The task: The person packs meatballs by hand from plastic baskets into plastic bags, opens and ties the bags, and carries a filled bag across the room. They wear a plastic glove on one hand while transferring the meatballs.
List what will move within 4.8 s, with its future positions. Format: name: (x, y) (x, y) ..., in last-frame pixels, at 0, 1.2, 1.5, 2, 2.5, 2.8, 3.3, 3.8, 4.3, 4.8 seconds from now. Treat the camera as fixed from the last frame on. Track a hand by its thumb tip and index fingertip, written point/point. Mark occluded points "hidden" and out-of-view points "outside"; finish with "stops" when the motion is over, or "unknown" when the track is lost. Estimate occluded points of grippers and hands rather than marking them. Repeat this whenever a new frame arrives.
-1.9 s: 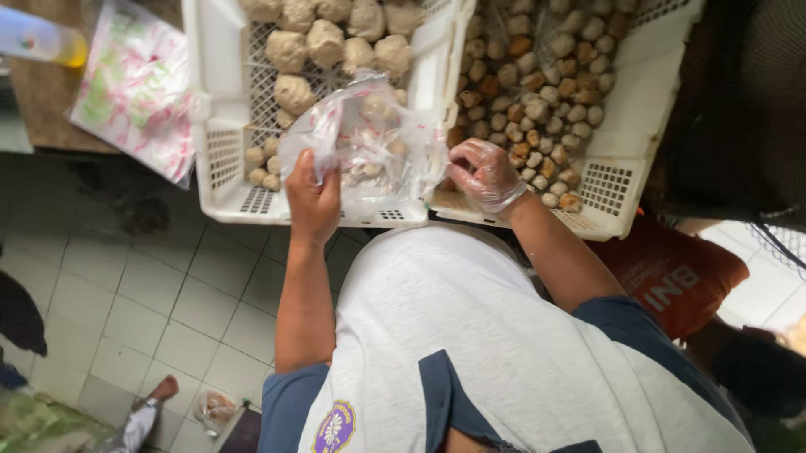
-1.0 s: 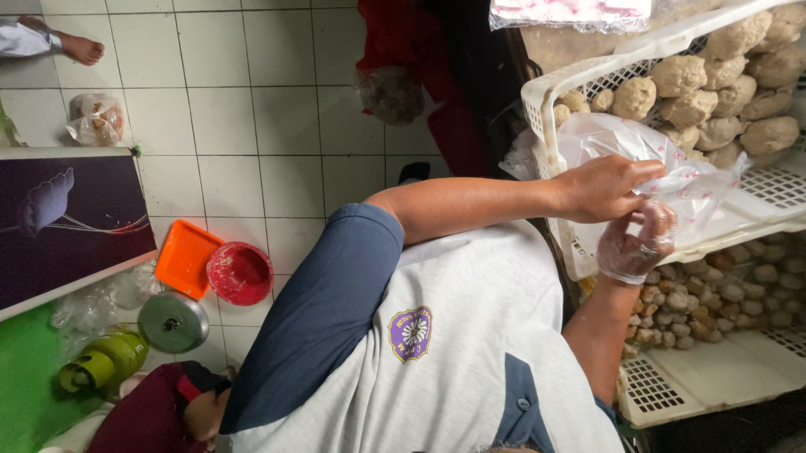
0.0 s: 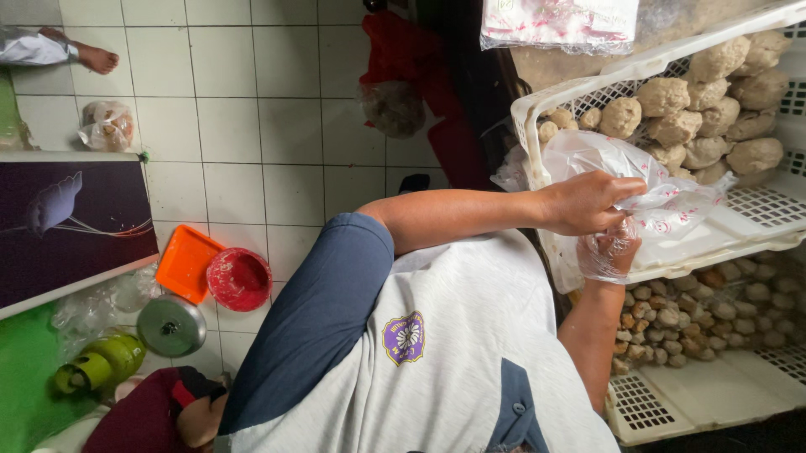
thin white plastic bag with pink print: (636, 182) (633, 182) (636, 183) (630, 185) (635, 190) (664, 192) (389, 190) (260, 171) (158, 94) outside
left hand: (627, 217)/(637, 196) (626, 214)/(636, 193) (627, 216)/(638, 194) (624, 214)/(639, 192) (624, 217)/(635, 187) (587, 237)/(589, 217) (379, 247)/(371, 226) (227, 225)/(214, 212) (174, 142)/(168, 135) outside
right hand: (586, 217)/(598, 213) (581, 215)/(592, 211) (583, 216)/(591, 215) (581, 221)/(595, 209) (602, 216)/(622, 212) (620, 231)/(684, 222) (438, 225)/(438, 202) (336, 187)/(326, 170) (322, 39)/(331, 40) outside

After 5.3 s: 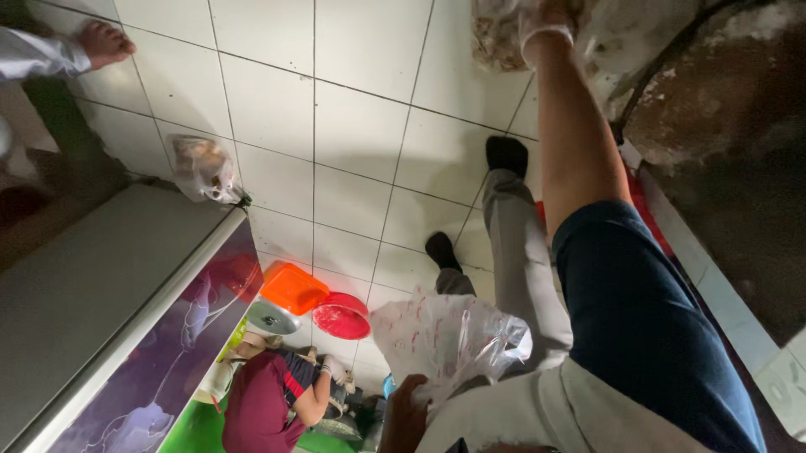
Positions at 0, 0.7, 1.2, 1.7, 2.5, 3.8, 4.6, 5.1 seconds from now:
thin white plastic bag with pink print: (447, 337) (407, 355) outside outside outside outside outside outside
clear plastic bag filled with mixed meatballs: (504, 35) (557, 371) outside outside outside outside outside outside
left hand: (423, 395)/(427, 372) (392, 402)/(374, 387) outside outside outside outside outside outside
right hand: (523, 14)/(521, 5) (541, 354)/(548, 355) outside outside outside outside outside outside

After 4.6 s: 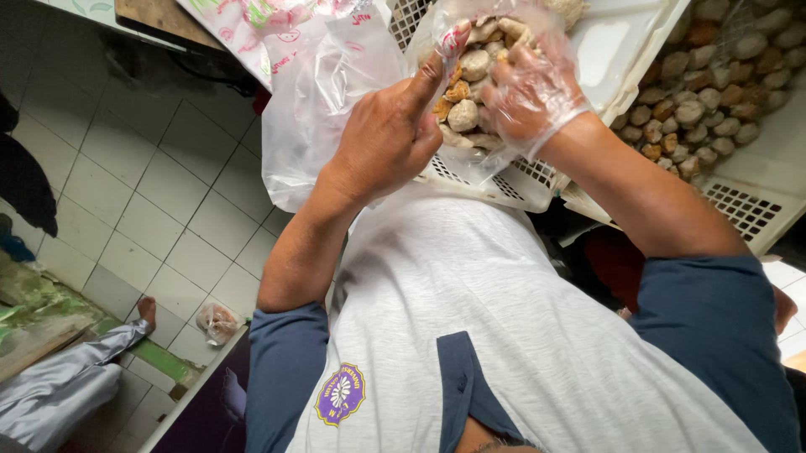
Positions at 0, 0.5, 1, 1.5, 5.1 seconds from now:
clear plastic bag filled with mixed meatballs: (485, 86) (482, 84) (488, 87) (492, 85) (509, 77)
left hand: (423, 118)/(442, 34) (422, 116)/(441, 29) (422, 142)/(441, 63) (429, 129)/(433, 42) (555, 13)/outside
right hand: (488, 117)/(493, 90) (478, 110)/(466, 94) (499, 120)/(494, 98) (516, 117)/(480, 86) (538, 7)/outside

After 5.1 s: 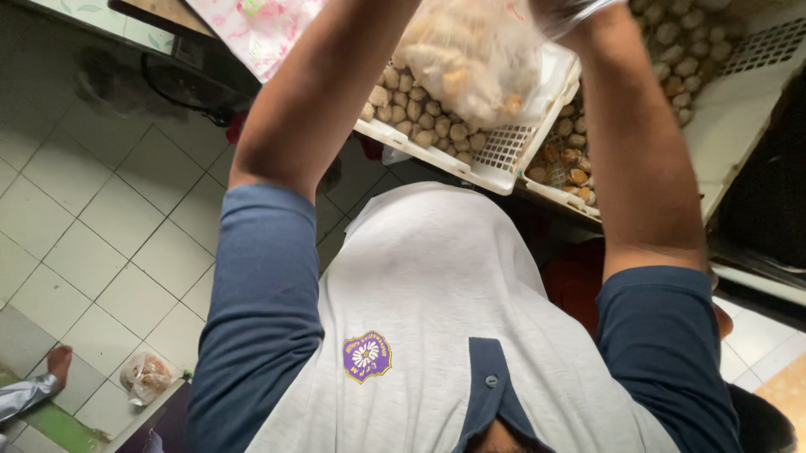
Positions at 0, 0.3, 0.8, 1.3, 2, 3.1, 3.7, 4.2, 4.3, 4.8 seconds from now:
clear plastic bag filled with mixed meatballs: (476, 60) (454, 76) (445, 68) (459, 73) (469, 97) (469, 97) (472, 103) (469, 101) (470, 101) (463, 101)
left hand: outside (384, 70)/(432, 39) (416, 95)/(443, 59) (415, 104)/(444, 73) (436, 135)/(431, 79) (426, 147)/(431, 110) (422, 143)/(418, 91) (406, 137)/(405, 106) (404, 137)/(405, 109) (416, 133)/(428, 119)
right hand: (496, 15)/outside (474, 124)/(450, 103) (449, 144)/(436, 122) (502, 142)/(480, 140) (524, 139)/(525, 120) (496, 173)/(508, 160) (499, 171)/(527, 154) (511, 186)/(524, 168) (514, 189)/(524, 172) (538, 170)/(549, 140)

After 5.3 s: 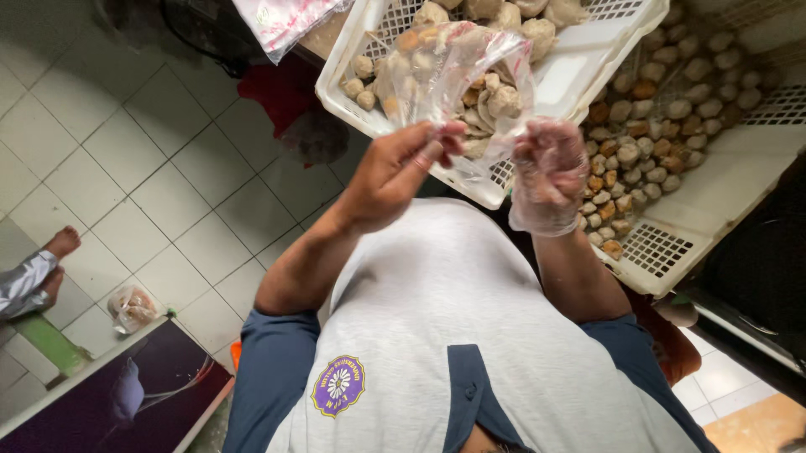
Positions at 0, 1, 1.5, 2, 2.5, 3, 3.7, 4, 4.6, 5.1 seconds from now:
clear plastic bag filled with mixed meatballs: (456, 91) (495, 78) (483, 77) (470, 75) (486, 56) (499, 39) (176, 133) (195, 148) (145, 93) (146, 79)
left hand: (434, 144)/(459, 129) outside/(457, 18) unknown
right hand: (533, 145)/(549, 125) (636, 92)/(658, 74) unknown

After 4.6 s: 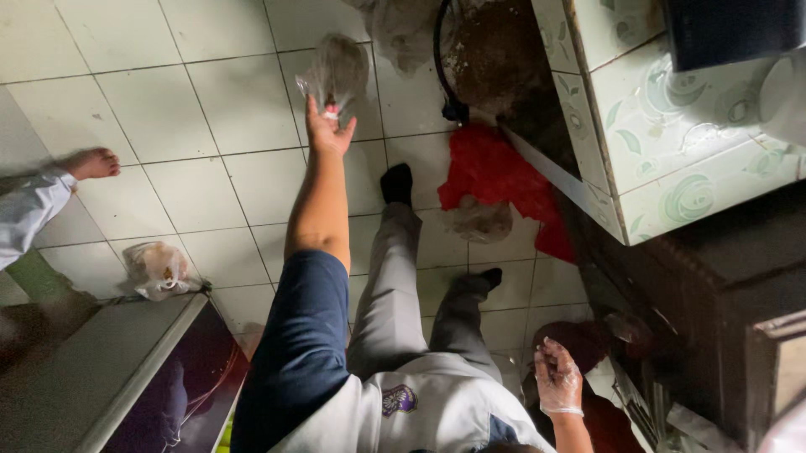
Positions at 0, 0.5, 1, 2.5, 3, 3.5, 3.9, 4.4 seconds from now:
clear plastic bag filled with mixed meatballs: (336, 73) (342, 50) stops
left hand: (297, 72)/(320, 77) (397, 110)/(377, 91) (535, 360)/(537, 350) outside outside outside outside outside
right hand: (535, 348)/(542, 330) (512, 347)/(519, 333) (604, 437)/(609, 426) unknown

